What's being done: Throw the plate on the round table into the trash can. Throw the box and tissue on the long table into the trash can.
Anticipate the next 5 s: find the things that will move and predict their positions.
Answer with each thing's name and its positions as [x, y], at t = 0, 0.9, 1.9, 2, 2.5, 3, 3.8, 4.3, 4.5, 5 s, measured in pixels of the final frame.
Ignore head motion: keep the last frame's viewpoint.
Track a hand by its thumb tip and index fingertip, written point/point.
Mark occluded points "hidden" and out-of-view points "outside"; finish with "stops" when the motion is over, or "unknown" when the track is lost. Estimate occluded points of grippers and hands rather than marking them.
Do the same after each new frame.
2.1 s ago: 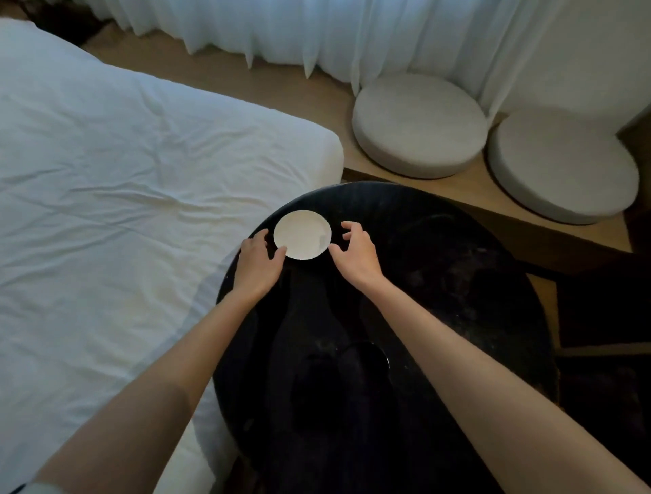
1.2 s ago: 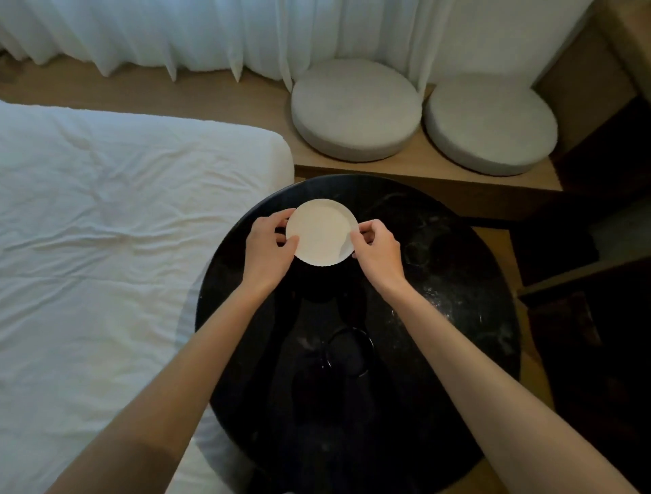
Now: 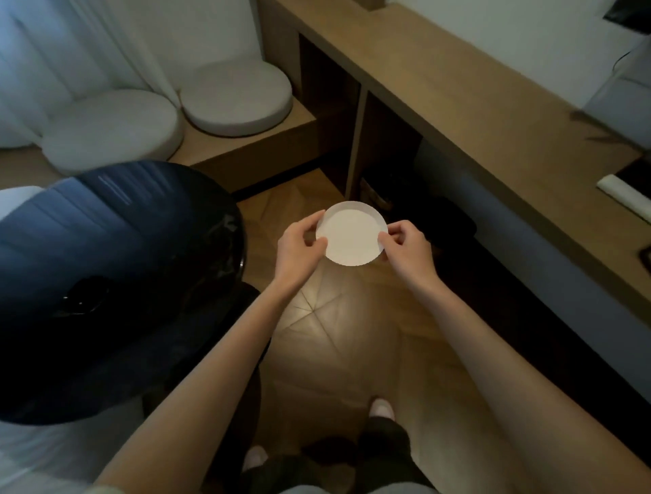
white paper plate: [352, 233] [374, 170] [386, 187] [386, 195] [382, 195] hidden hidden hidden hidden hidden
left hand: [325, 238]/[322, 208] [358, 172]/[347, 161] [370, 191]/[367, 182] [372, 196]/[369, 187] [371, 197]/[369, 187] [357, 173]/[354, 162] [412, 60]/[408, 36] [339, 72]/[334, 36] [266, 92]/[257, 55] [212, 22]/outside
right hand: [381, 230]/[383, 228] [383, 183]/[381, 181] [388, 190]/[388, 188] [388, 193]/[388, 188] [383, 201]/[383, 196] [370, 172]/[367, 167] [447, 76]/[440, 67] [396, 92]/[388, 78] [335, 104]/[327, 88] [289, 37]/[281, 18]

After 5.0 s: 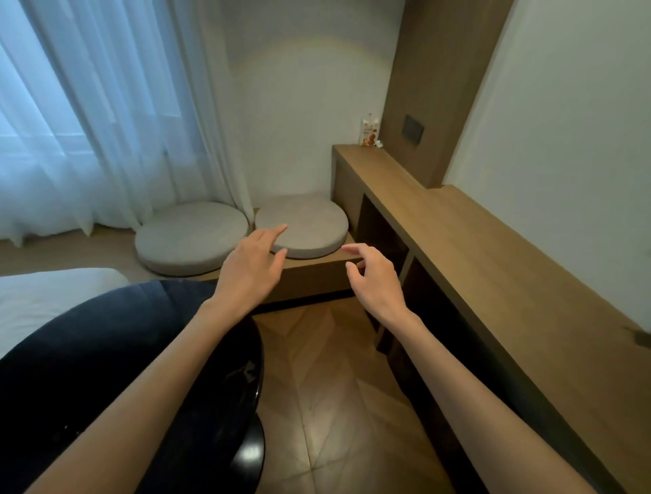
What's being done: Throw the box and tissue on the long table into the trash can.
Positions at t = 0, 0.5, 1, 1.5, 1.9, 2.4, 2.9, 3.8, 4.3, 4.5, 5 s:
open white cookie box: [369, 131] [369, 131] [369, 131] [369, 131] [369, 131] [369, 131] [371, 130] [367, 122] [362, 112] [359, 113] [362, 151]
crumpled white tissue: [378, 144] [378, 144] [378, 144] [378, 144] [378, 144] [378, 144] [377, 141] [374, 138] [376, 130] [372, 134] [381, 173]
left hand: [286, 248]/[284, 218] [324, 169]/[321, 145] [332, 141]/[333, 125] [355, 117]/[353, 106] [358, 112]/[351, 103] [363, 124]/[356, 118] [368, 136]/[362, 132] [363, 127]/[357, 124] [360, 119]/[351, 116] [356, 122]/[347, 119] [359, 162]/[350, 158]
right hand: [346, 260]/[343, 243] [375, 178]/[371, 165] [370, 148]/[368, 141] [386, 127]/[385, 121] [385, 121]/[386, 114] [378, 131]/[379, 126] [376, 145]/[377, 140] [377, 138]/[376, 138] [378, 132]/[379, 131] [374, 135]/[376, 135] [385, 175]/[388, 175]

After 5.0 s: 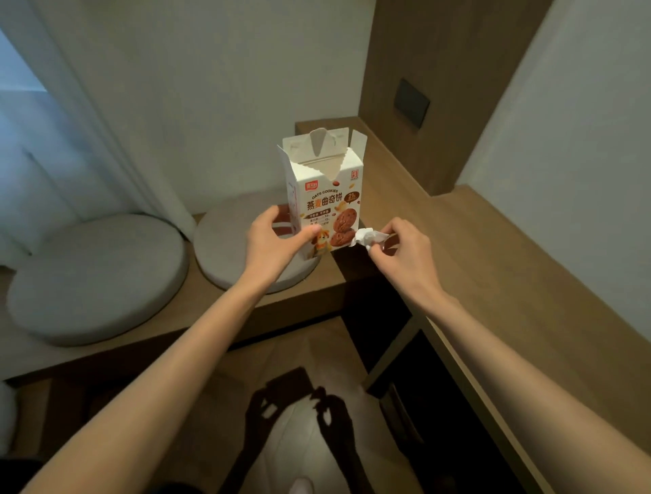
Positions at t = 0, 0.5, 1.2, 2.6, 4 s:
open white cookie box: [325, 196] [440, 431] outside [402, 402] [411, 414]
crumpled white tissue: [367, 237] outside outside [437, 427] hidden
left hand: [319, 225]/[302, 211] [439, 491]/[398, 439] outside [401, 419]/[390, 407] [404, 427]/[411, 409]
right hand: [374, 244]/[381, 245] outside outside [439, 431]/[442, 427] [427, 430]/[428, 419]

